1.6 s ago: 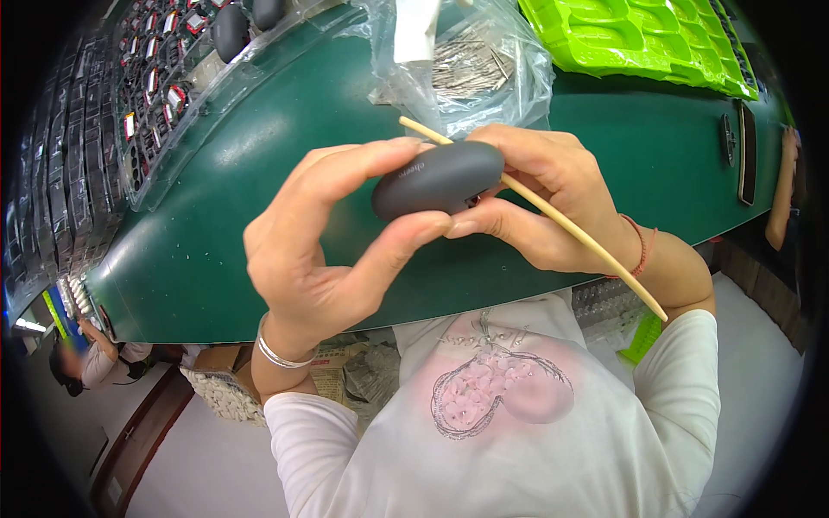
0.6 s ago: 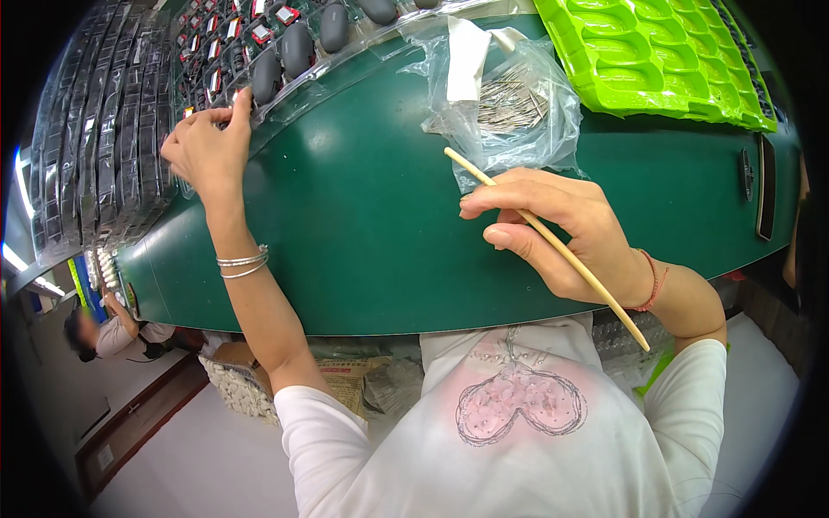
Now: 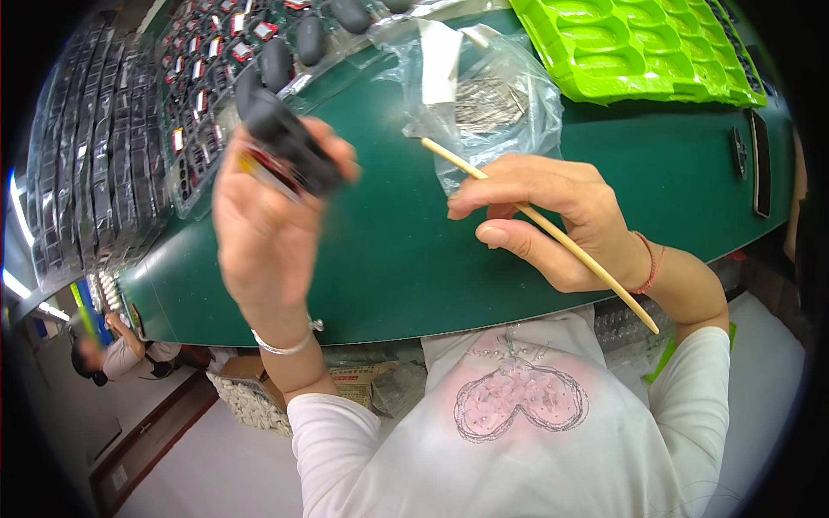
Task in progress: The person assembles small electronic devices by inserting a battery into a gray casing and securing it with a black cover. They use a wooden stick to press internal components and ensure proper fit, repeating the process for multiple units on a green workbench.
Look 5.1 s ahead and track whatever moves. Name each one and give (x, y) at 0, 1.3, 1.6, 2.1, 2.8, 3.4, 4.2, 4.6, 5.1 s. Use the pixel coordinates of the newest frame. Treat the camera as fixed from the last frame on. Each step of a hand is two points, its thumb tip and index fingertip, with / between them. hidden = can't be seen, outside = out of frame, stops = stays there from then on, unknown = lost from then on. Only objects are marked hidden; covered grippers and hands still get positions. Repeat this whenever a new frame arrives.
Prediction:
wooden stick: (549, 228) (531, 224) (527, 225) (561, 195) hidden (630, 146) (610, 161) (601, 164) (589, 172)
gray inner casing with battery and red circuit board: (290, 149) (436, 208) (442, 220) (442, 209) (472, 201) (395, 176) (416, 178) (435, 195) (442, 202)
gray oval lid: hidden hidden hidden hidden outside (517, 135) (510, 158) (506, 166) (510, 184)
left hand: (250, 199)/(277, 111) (442, 247)/(418, 191) (466, 266)/(420, 206) (456, 253)/(421, 195) (489, 239)/(459, 189) (422, 207)/(388, 156) (442, 215)/(407, 158) (467, 241)/(419, 178) (470, 249)/(435, 175)
right hand: (484, 235)/(468, 205) (473, 253)/(457, 186) (477, 241)/(456, 187) (500, 225)/(483, 157) unknown

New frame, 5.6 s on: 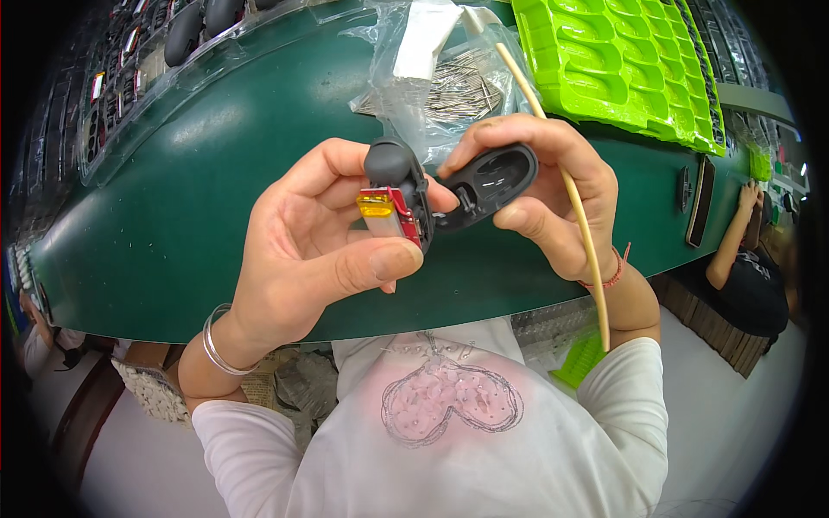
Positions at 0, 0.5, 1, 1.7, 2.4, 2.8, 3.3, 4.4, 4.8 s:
wooden stick: (574, 194) (564, 196) (563, 206) (550, 221) (542, 217) (538, 222) (516, 253) (493, 174) (555, 207)
gray inner casing with battery and red circuit board: (398, 197) (419, 202) (420, 204) (426, 216) (420, 217) (423, 221) (410, 257) (339, 170) (382, 213)
gray oval lid: (484, 186) (479, 188) (479, 199) (471, 204) (473, 203) (453, 210) (441, 243) (329, 133) (382, 174)
thin metal hinge pin: hidden hidden hidden hidden hidden hidden hidden (414, 189) (432, 185)
left hand: (420, 251)/(402, 163) (433, 244)/(420, 157) (426, 242)/(413, 156) (414, 269)/(415, 173) (411, 274)/(392, 201) (413, 289)/(389, 208) (432, 277)/(442, 219) (378, 194)/(311, 125) (415, 249)/(365, 162)
right hand: (489, 216)/(476, 128) (491, 220)/(467, 110) (487, 226)/(460, 130) (470, 229)/(451, 149) (466, 243)/(447, 153) (457, 246)/(435, 160) (438, 278)/(427, 193) (441, 200)/(459, 181) (450, 200)/(471, 174)

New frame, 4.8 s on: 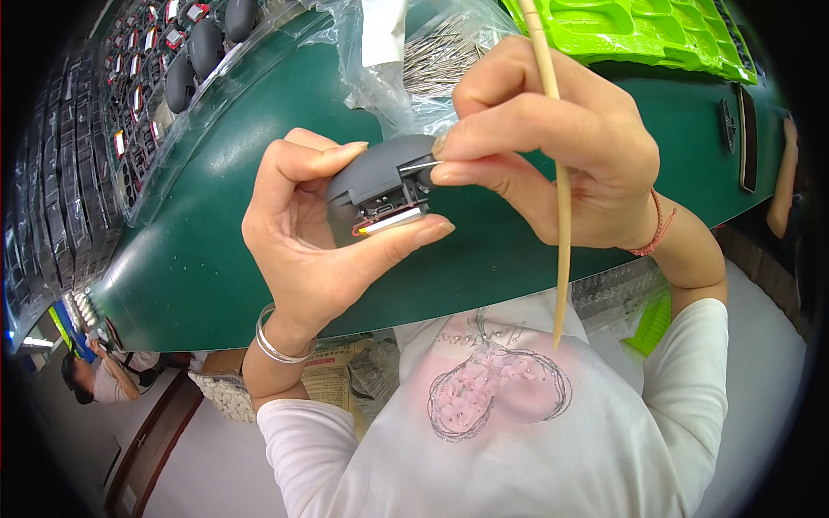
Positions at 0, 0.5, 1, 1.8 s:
wooden stick: (561, 162) (564, 168) (553, 161) (558, 55)
right hand: (447, 175)/(453, 145) (449, 174)/(450, 150) (448, 156)/(439, 123) (576, 11)/(473, 68)

